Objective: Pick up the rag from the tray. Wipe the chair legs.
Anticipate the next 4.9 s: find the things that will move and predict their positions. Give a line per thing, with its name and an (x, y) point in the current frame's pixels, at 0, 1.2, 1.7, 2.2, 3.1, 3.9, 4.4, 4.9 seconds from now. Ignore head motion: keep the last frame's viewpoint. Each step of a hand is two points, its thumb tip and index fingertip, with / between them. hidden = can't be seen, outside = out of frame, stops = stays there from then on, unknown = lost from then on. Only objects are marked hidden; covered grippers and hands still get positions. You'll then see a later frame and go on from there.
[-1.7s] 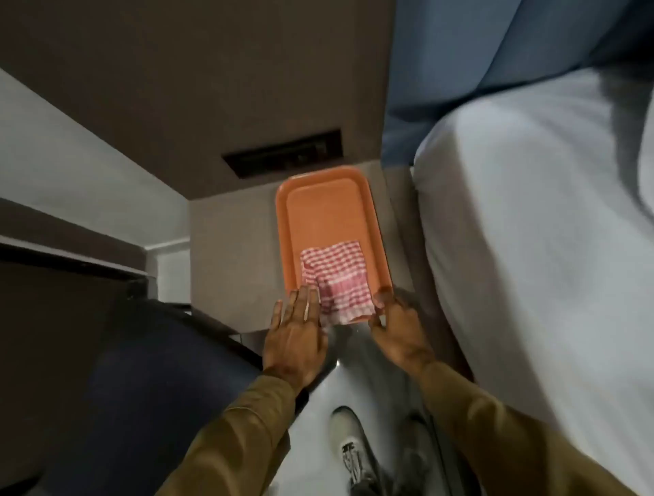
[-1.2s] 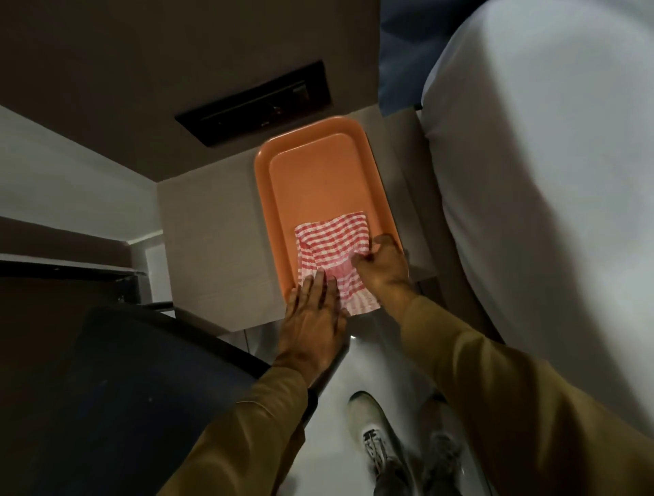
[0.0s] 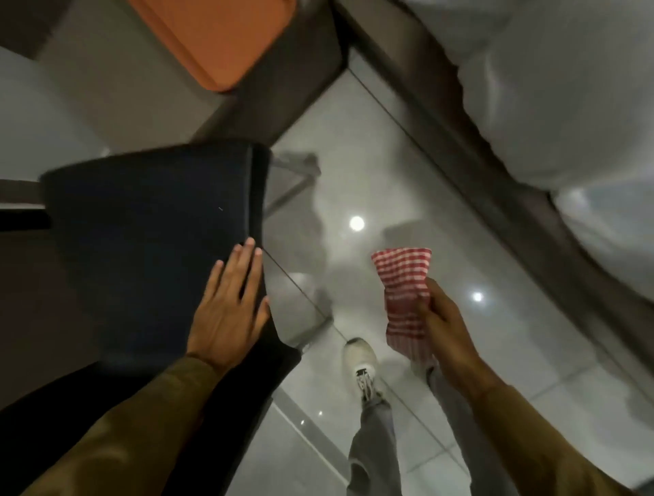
red and white checkered rag: (405, 299) (312, 335) (306, 336) (314, 337) (307, 337) (314, 334) (304, 338) (312, 336)
left hand: (266, 295)/(253, 249) (287, 300)/(269, 260) stops
right hand: (419, 291)/(407, 279) (314, 341)/(306, 338) (301, 363)/(303, 344) (322, 340)/(314, 334) (306, 365)/(304, 345) (325, 347)/(322, 332) (311, 359)/(308, 344) (317, 350)/(313, 337)

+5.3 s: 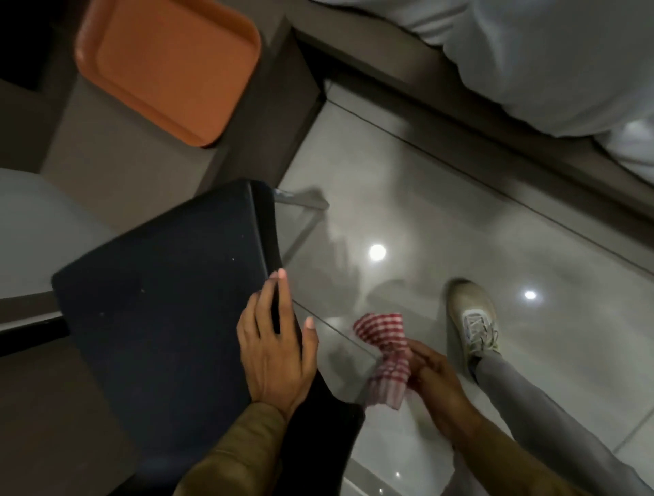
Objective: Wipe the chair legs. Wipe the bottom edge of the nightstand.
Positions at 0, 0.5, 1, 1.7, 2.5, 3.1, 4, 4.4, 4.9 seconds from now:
red and white checkered rag: (387, 355) (350, 197) (293, 194) (301, 193) (306, 192) (301, 193) (301, 185) (277, 173) (271, 178)
left hand: (303, 314)/(274, 274) (260, 170)/(232, 143) (262, 173)/(235, 150) (264, 170)/(239, 150) (262, 170)/(240, 149) (262, 168)/(240, 150) (263, 175)/(244, 151) (263, 172)/(237, 149) (263, 168)/(238, 150)
right hand: (403, 353)/(390, 344) (362, 207)/(358, 196) (308, 200)/(315, 201) (312, 200)/(307, 193) (316, 195)/(320, 193) (310, 207)/(305, 200) (321, 184)/(312, 178) (285, 182)/(273, 172) (287, 192)/(268, 179)

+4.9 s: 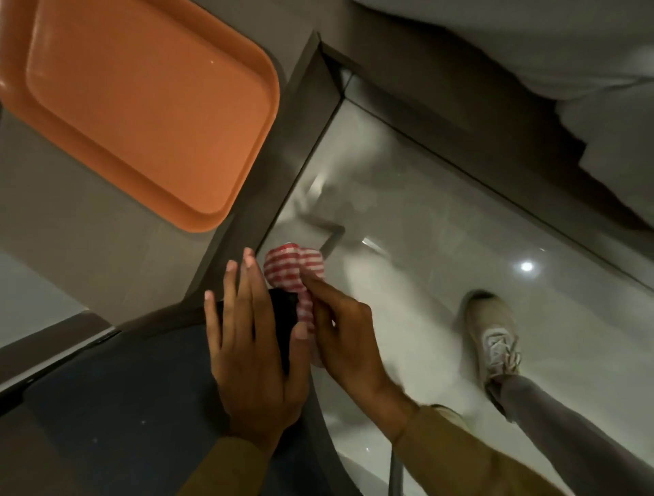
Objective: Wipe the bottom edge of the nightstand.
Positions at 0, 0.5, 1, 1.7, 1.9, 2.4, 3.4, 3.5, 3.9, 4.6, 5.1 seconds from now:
red and white checkered rag: (296, 276) (295, 285) (298, 286) (309, 253) (312, 253) (325, 373) (303, 307) (299, 290) (302, 294) (317, 246) (392, 234)
left hand: (298, 311)/(254, 260) (286, 320)/(250, 264) (292, 328)/(251, 263) (298, 323)/(251, 263) (295, 322)/(253, 263) (294, 322)/(253, 264) (296, 324)/(256, 263) (296, 323)/(256, 264) (294, 325)/(256, 264) (294, 319)/(257, 261) (298, 318)/(266, 266)
right hand: (319, 295)/(293, 281) (311, 289)/(297, 263) (315, 289)/(307, 274) (307, 255)/(306, 246) (328, 261)/(320, 252) (328, 357)/(320, 352) (295, 280)/(301, 301) (290, 263)/(301, 284) (316, 299)/(308, 273) (326, 250)/(322, 243) (437, 182)/(381, 211)

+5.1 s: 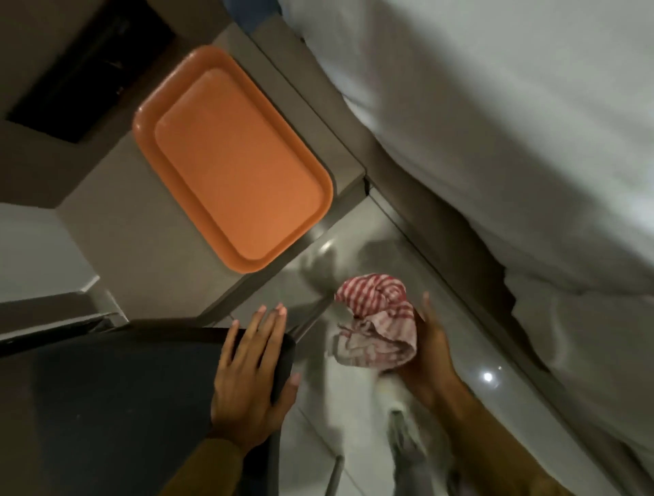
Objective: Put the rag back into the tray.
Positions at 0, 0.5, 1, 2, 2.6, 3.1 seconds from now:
red and white checkered rag: (376, 320) (254, 202) (196, 178) (265, 196) (259, 194) (251, 197)
left hand: (295, 362)/(281, 315) (221, 191)/(237, 184) (191, 188)/(170, 179) (267, 204)/(248, 208) (263, 196)/(257, 209) (231, 220)/(233, 206)
right hand: (416, 296)/(373, 300) (251, 164)/(247, 168) (223, 162)/(232, 136) (282, 174)/(280, 145) (268, 174)/(271, 141) (269, 196)/(270, 175)

